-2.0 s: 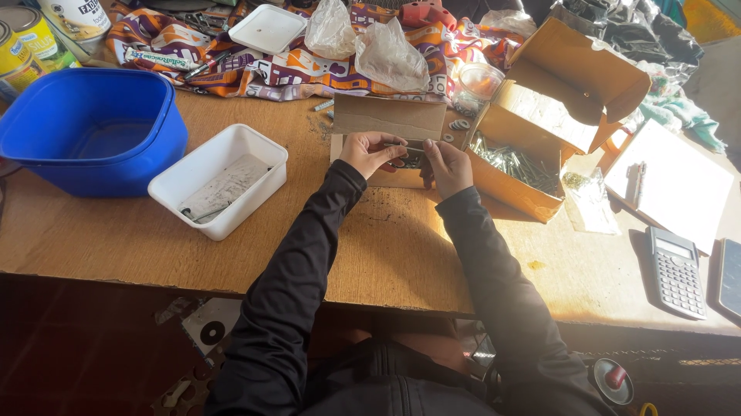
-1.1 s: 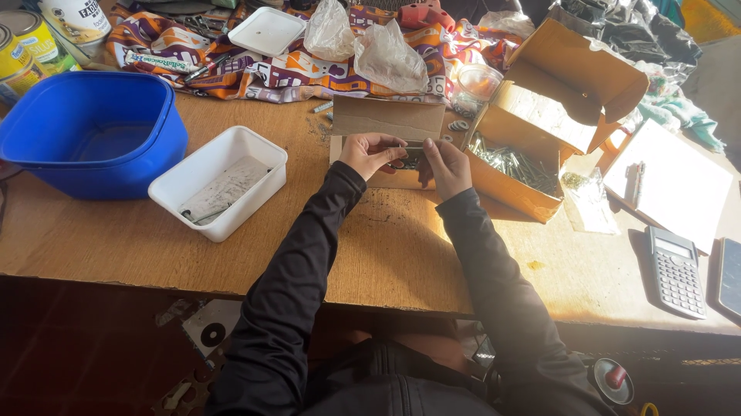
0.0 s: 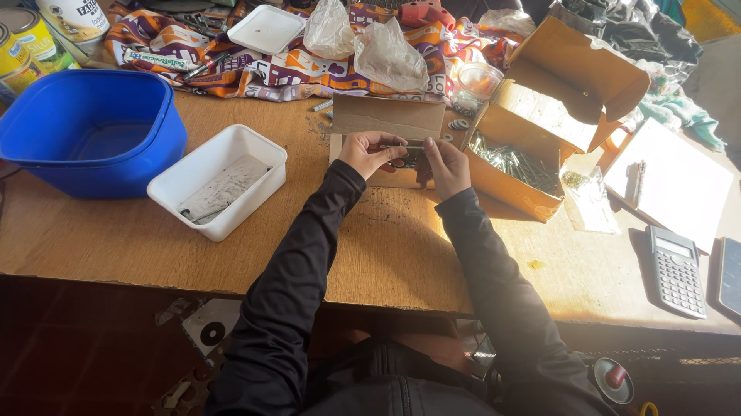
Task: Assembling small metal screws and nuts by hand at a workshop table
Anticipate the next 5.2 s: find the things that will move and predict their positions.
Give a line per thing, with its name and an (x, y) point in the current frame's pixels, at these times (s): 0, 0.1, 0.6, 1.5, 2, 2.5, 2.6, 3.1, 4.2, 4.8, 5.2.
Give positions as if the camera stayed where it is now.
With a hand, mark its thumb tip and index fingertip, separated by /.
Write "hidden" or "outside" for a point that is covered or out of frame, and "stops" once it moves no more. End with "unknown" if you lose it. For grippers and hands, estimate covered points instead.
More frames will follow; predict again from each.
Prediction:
left hand: (408, 151)/(405, 142) (408, 150)/(404, 141) (409, 153)/(406, 143) (410, 155)/(407, 144) (408, 154)/(405, 143) (409, 154)/(406, 144) (410, 154)/(407, 144) (409, 150)/(405, 150) (405, 143)/(391, 166) stops
right hand: (424, 141)/(418, 152) (422, 144)/(419, 144) (422, 142)/(414, 155) (422, 141)/(415, 159) (416, 146)/(415, 150) (418, 144)/(414, 150) (423, 142)/(417, 148) (412, 147)/(408, 157) (406, 157)/(408, 152) (412, 149)/(405, 163) (413, 147)/(405, 161)

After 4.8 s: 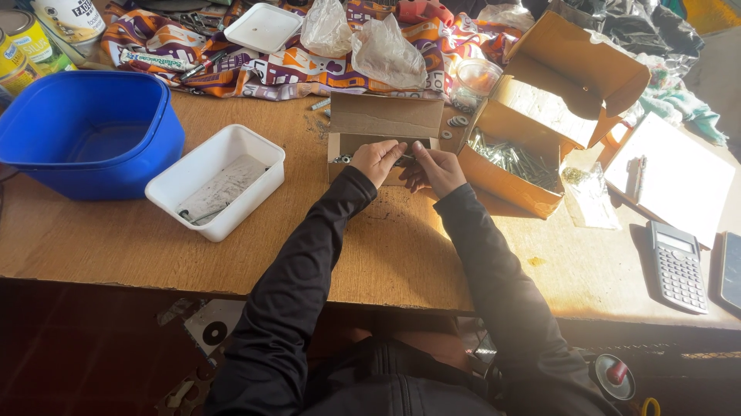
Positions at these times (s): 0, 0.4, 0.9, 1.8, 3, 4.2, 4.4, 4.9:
right hand: (410, 147)/(404, 161) (412, 145)/(404, 160) (405, 157)/(408, 154) (412, 147)/(406, 156) (411, 145)/(405, 162) (404, 157)/(410, 150) (413, 146)/(406, 161) (407, 156)/(411, 147)

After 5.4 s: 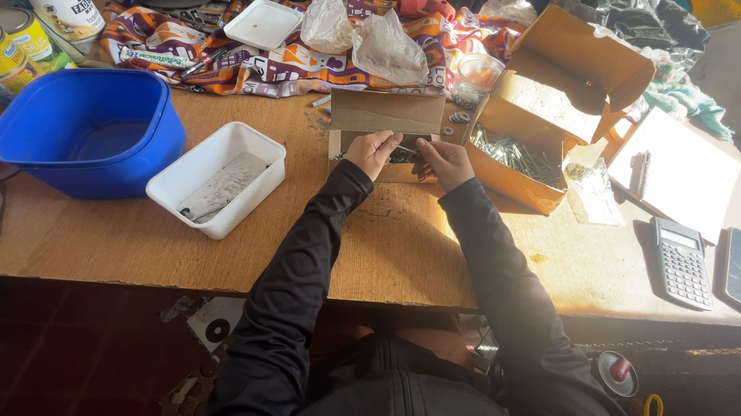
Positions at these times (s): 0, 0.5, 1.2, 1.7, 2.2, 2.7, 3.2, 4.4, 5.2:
right hand: (418, 140)/(411, 151) (409, 154)/(416, 141) (419, 139)/(413, 150) (415, 146)/(413, 149) (415, 146)/(417, 144) (417, 142)/(413, 148) (413, 150)/(416, 144) (415, 151)/(420, 143) (417, 148)/(424, 134)

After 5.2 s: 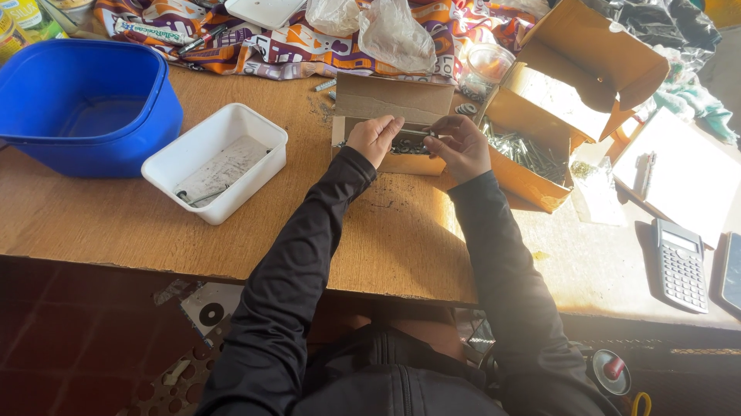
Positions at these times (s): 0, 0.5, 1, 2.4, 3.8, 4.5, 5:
long silver screw: (416, 133) (406, 123) (362, 125) (263, 156) stops
long silver screw: hidden hidden hidden hidden (420, 139) (433, 151) (426, 149)
left hand: (401, 117)/(390, 143) (391, 106)/(385, 134) (339, 124)/(332, 142) (378, 147)/(373, 146) (413, 143)/(413, 131) (416, 148)/(413, 136) (418, 148)/(416, 137)
right hand: (424, 137)/(432, 123) (435, 129)/(442, 121) (451, 130)/(455, 123) (506, 165)/(503, 157) (426, 145)/(421, 135) (426, 151)/(425, 141) (426, 145)/(427, 141)

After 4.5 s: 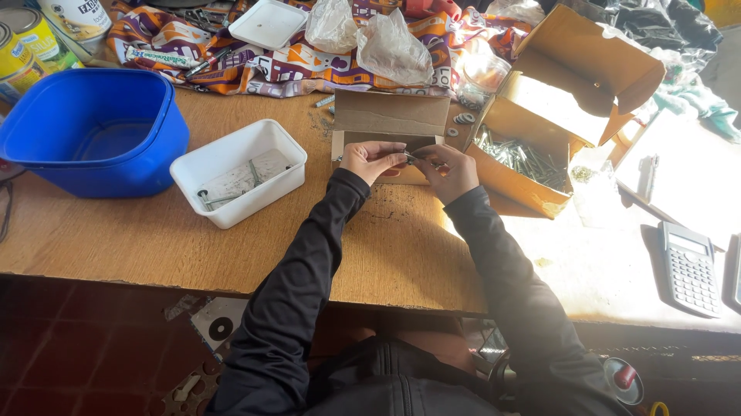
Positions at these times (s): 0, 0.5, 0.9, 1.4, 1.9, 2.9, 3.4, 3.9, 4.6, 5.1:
long silver screw: (424, 161) (417, 159) (416, 150) (417, 147) (416, 149) (417, 149) (418, 147) (418, 149) (415, 156) (413, 153)
right hand: (416, 161)/(415, 151) (416, 155)/(417, 151) (426, 150)/(422, 145) (430, 147)/(429, 143) (424, 150)/(429, 141) (429, 149)/(427, 147) (427, 147)/(425, 147) (425, 150)/(423, 147) (430, 141)/(425, 166) (423, 150)/(422, 154)

